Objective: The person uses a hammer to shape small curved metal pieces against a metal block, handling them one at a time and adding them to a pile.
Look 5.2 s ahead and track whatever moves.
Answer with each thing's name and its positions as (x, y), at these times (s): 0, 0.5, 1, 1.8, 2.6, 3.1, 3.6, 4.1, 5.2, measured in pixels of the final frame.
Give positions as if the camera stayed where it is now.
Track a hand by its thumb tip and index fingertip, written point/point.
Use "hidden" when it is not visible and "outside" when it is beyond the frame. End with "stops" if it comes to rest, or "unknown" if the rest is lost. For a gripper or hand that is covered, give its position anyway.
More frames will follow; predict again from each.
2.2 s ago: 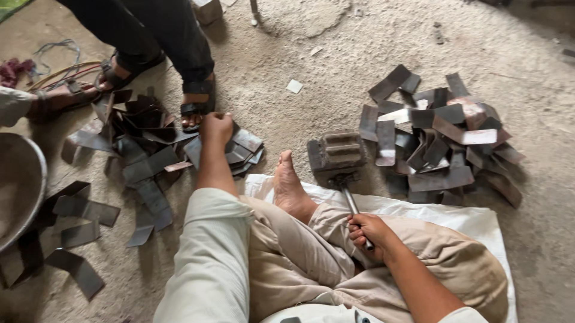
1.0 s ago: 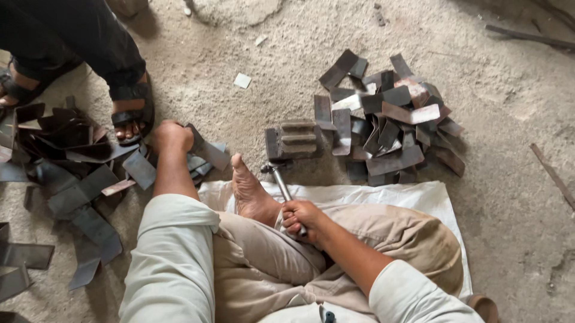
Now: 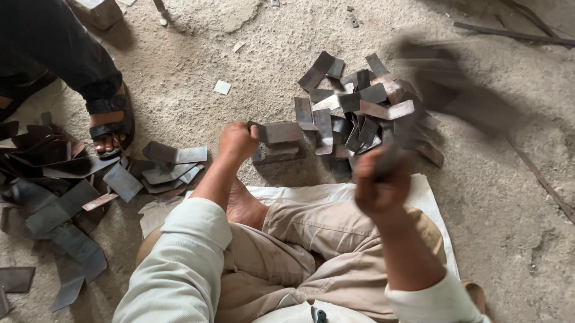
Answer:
metal-handled hammer: (413, 112) (297, 139) (393, 146) (303, 136) (398, 74) (316, 119) (315, 145) (533, 189) (305, 143)
left hand: (255, 126)/(249, 134) (255, 123)/(248, 130) (253, 123)/(248, 129) (250, 123)/(243, 128) (251, 122)/(243, 126) (249, 122)/(242, 127) (246, 123)/(239, 127) (254, 123)/(247, 128) (250, 123)/(244, 128)
right hand: (367, 163)/(376, 158) (306, 166)/(311, 160) (329, 155)/(333, 156) (313, 164)/(317, 157) (357, 140)/(360, 139) (325, 161)/(330, 152) (320, 167)/(327, 158) (427, 159)/(442, 160) (315, 174)/(322, 161)

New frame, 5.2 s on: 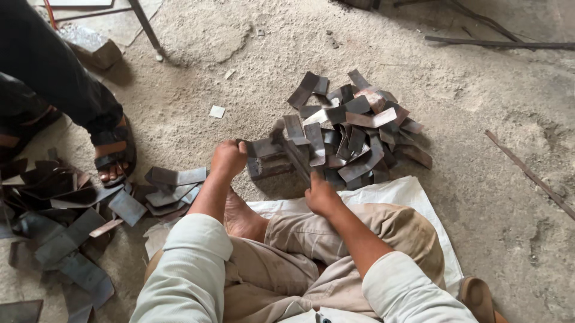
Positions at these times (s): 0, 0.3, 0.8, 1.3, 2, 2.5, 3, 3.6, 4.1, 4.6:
metal-handled hammer: (295, 157) (316, 173) (298, 210) (296, 201) (292, 205) (291, 209) (306, 175) (493, 188) (379, 81) (296, 129)
bent dark metal strip: (261, 148) (256, 150) (278, 187) (353, 126) stops
bent gray metal strip: (177, 176) (177, 176) (177, 176) (177, 176) (184, 181) (205, 145) (269, 149) (269, 150) (267, 147) (264, 147)
left hand: (242, 143)/(237, 148) (231, 145)/(230, 157) (266, 162)/(263, 168) (268, 150)/(262, 138) (167, 172)/(159, 178) (185, 146)/(181, 150) (249, 144)/(247, 153) (247, 143)/(245, 151) (247, 140)/(243, 147) (244, 139)/(241, 147)
right hand: (308, 185)/(313, 172) (316, 207)/(317, 207) (297, 224)/(300, 228) (301, 221)/(304, 226) (290, 208)/(293, 216) (290, 206)/(288, 214) (306, 194)/(308, 196) (444, 179)/(449, 161) (356, 133)/(351, 125) (307, 155)/(306, 144)

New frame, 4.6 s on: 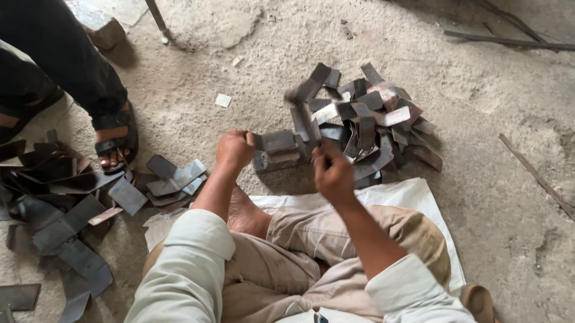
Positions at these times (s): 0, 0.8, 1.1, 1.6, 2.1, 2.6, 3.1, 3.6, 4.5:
metal-handled hammer: (307, 126) (340, 107) (306, 149) (314, 202) (303, 205) (300, 200) (291, 199) (288, 197) (284, 191)
bent gray metal strip: (271, 141) (274, 142) (273, 143) (349, 88) hidden hidden hidden hidden hidden
bent blue-gray metal strip: (178, 178) (178, 178) (178, 178) (178, 178) (178, 178) (178, 178) (175, 174) (181, 167) (254, 150)
left hand: (251, 133)/(248, 140) (251, 134)/(247, 138) (249, 135)/(245, 137) (272, 131)/(285, 127) (155, 146)/(145, 150) (163, 171)/(150, 171) (163, 178)/(147, 171) (176, 158)/(170, 158) (234, 146)/(232, 146)
right hand: (317, 153)/(317, 142) (337, 147)/(333, 144) (313, 160)/(313, 161) (308, 208)/(314, 215) (299, 210)/(303, 216) (298, 208)/(304, 213) (291, 209)/(298, 214) (271, 204)/(281, 212) (200, 202)/(212, 212)

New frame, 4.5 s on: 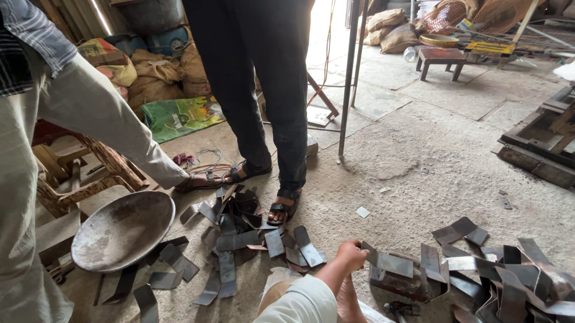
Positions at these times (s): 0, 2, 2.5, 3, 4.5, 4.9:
metal-handled hammer: (402, 315) hidden hidden outside (489, 306) (544, 248)
bent blue-gray metal strip: (386, 261) (388, 260) (385, 258) (387, 263) (403, 271) (401, 271)
left hand: (371, 249)/(368, 249) (368, 247)/(366, 251) (366, 248)/(364, 252) (371, 248)/(367, 252) (388, 252)/(381, 255) (386, 252)/(380, 256)

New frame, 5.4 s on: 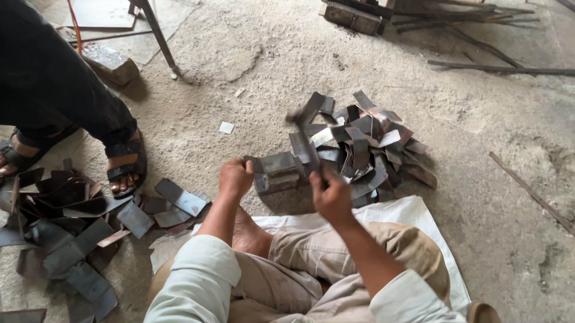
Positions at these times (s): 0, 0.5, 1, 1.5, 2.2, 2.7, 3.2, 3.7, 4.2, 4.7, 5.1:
metal-handled hammer: (308, 148) (301, 174) (382, 135) (312, 174) (301, 223) (299, 220) (299, 222) (302, 220) (447, 134) (302, 159) (414, 160)
bent blue-gray metal strip: (270, 163) (269, 167) (268, 167) (262, 169) (358, 112) stops
bent blue-gray metal strip: (181, 197) (181, 197) (181, 197) (181, 197) (181, 197) (181, 197) (201, 201) (273, 161) (273, 160) (273, 163) (274, 165)
left hand: (251, 162)/(247, 167) (248, 164)/(244, 169) (249, 164)/(244, 169) (238, 166)/(237, 172) (257, 179)/(251, 167) (164, 179)/(151, 182) (174, 185)/(168, 182) (250, 157)/(247, 164) (257, 161)/(255, 168) stops
right hand: (314, 177)/(316, 171) (310, 187)/(315, 174) (357, 169)/(356, 154) (318, 205)/(317, 206) (301, 235)/(302, 237) (303, 235)/(307, 236) (300, 235)/(303, 238) (301, 229)/(304, 235) (378, 183)/(394, 166) (308, 189)/(312, 179) (363, 185)/(365, 171)

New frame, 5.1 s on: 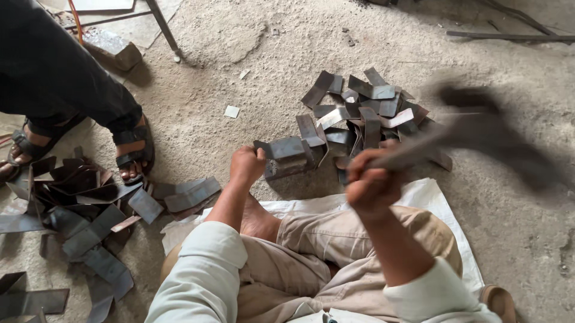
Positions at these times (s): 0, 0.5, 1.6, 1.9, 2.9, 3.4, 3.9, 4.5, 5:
metal-handled hammer: (427, 144) (415, 67) (311, 147) (324, 194) (308, 204) (308, 205) (307, 205) (310, 205) (325, 169)
bent blue-gray metal strip: (278, 148) (276, 148) (265, 149) (271, 150) (368, 99) stops
bent dark gray metal strip: (174, 188) (174, 188) (174, 188) (174, 188) (174, 188) (174, 188) (184, 192) (247, 141) (278, 142)
left hand: (262, 148)/(258, 155) (258, 150)/(253, 157) (246, 151)/(245, 159) (249, 142)/(252, 151) (167, 183)/(150, 187) (172, 195)/(154, 191) (171, 194)/(153, 188) (229, 137)/(227, 139) (262, 140)/(257, 145)
right hand: (369, 171)/(372, 156) (387, 140)/(390, 116) (320, 175)/(320, 171) (319, 207)/(322, 213) (310, 216)/(313, 220) (307, 218)/(311, 222) (308, 218)/(312, 223) (309, 217)/(313, 223) (327, 202)/(327, 201)

